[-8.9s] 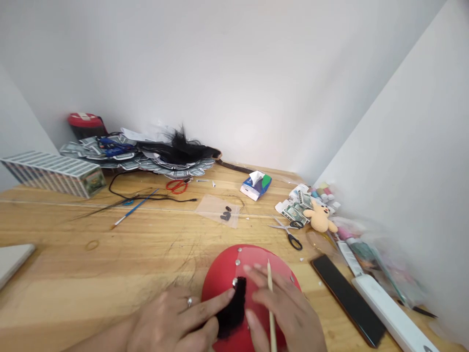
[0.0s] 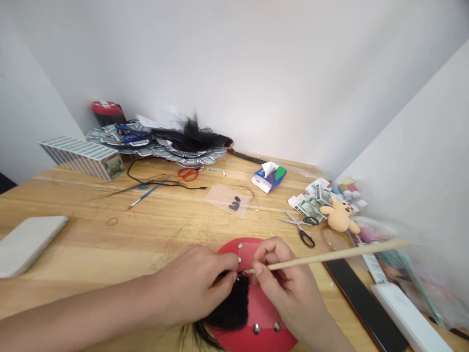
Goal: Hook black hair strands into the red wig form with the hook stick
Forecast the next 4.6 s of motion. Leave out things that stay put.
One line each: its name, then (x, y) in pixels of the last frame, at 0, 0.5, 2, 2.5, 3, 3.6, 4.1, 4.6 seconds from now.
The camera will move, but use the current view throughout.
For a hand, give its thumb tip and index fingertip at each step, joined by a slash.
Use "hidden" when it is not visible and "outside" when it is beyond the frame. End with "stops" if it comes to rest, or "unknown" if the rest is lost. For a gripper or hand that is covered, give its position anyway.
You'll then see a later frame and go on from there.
long wooden hook stick: (326, 257) (321, 250) (331, 278) (329, 276) (335, 263) (324, 260) (323, 260) (329, 263)
small bunch of black hair strands: hidden hidden (223, 272) (225, 270) (220, 260) (218, 259) (217, 266) (218, 267)
left hand: (231, 272)/(225, 288) (223, 285)/(222, 301) (221, 266)/(226, 287) (223, 262)/(227, 281) (215, 251)/(222, 270) (214, 248)/(220, 267) (218, 248)/(226, 259) (216, 258)/(223, 277)
right hand: (256, 263)/(257, 268) (256, 259)/(255, 267) (258, 269)/(254, 277) (259, 266)/(254, 276) (255, 263)/(250, 276) (253, 264)/(248, 276) stops

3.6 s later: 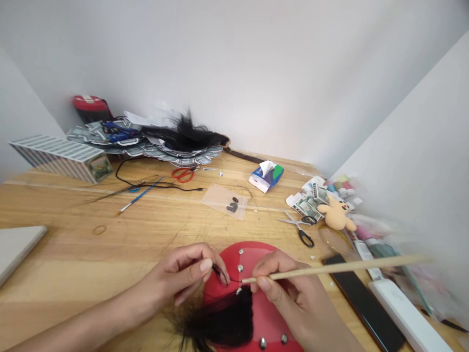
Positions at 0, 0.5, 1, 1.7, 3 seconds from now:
long wooden hook stick: (333, 269) (333, 270) (339, 272) (329, 265) (313, 250)
small bunch of black hair strands: (219, 271) (219, 280) (220, 280) (218, 273) (220, 283)
left hand: (215, 259)/(222, 279) (220, 260)/(227, 269) (217, 271)/(225, 291) (215, 262)/(220, 281) (220, 272)/(218, 292)
right hand: (257, 275)/(253, 288) (256, 275)/(253, 289) (255, 276)/(250, 287) (254, 272)/(251, 288) (253, 265)/(259, 291)

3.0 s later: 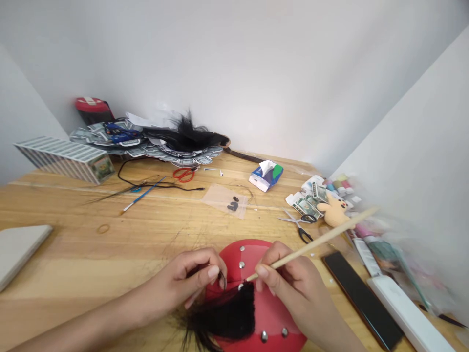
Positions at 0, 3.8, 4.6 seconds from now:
long wooden hook stick: (312, 244) (335, 338) (313, 323)
left hand: (223, 267)/(220, 287) (213, 329)/(231, 347) (217, 327)/(227, 341)
right hand: (254, 260)/(260, 285) (293, 296)/(274, 288) (266, 297)/(263, 315)

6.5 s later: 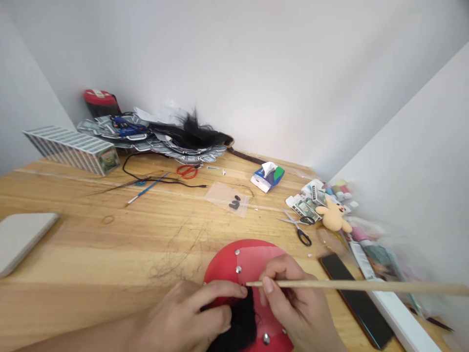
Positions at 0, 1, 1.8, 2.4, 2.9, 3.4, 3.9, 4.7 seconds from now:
long wooden hook stick: (355, 286) (329, 263) (312, 256) (317, 261) (343, 277) (321, 286) (330, 284) (331, 269)
left hand: (221, 315)/(230, 330) (237, 279)/(233, 299) (215, 315)/(216, 342) (232, 324)/(225, 343) (232, 301)/(219, 335) (225, 284)/(219, 322) (201, 243)/(198, 263) (208, 243)/(194, 268)
right hand: (264, 274)/(266, 294) (265, 267)/(260, 277) (265, 262)/(260, 270) (266, 264)/(260, 275) (264, 269)/(258, 282) (264, 271)/(258, 280) (262, 271)/(254, 279) (263, 267)/(254, 279)

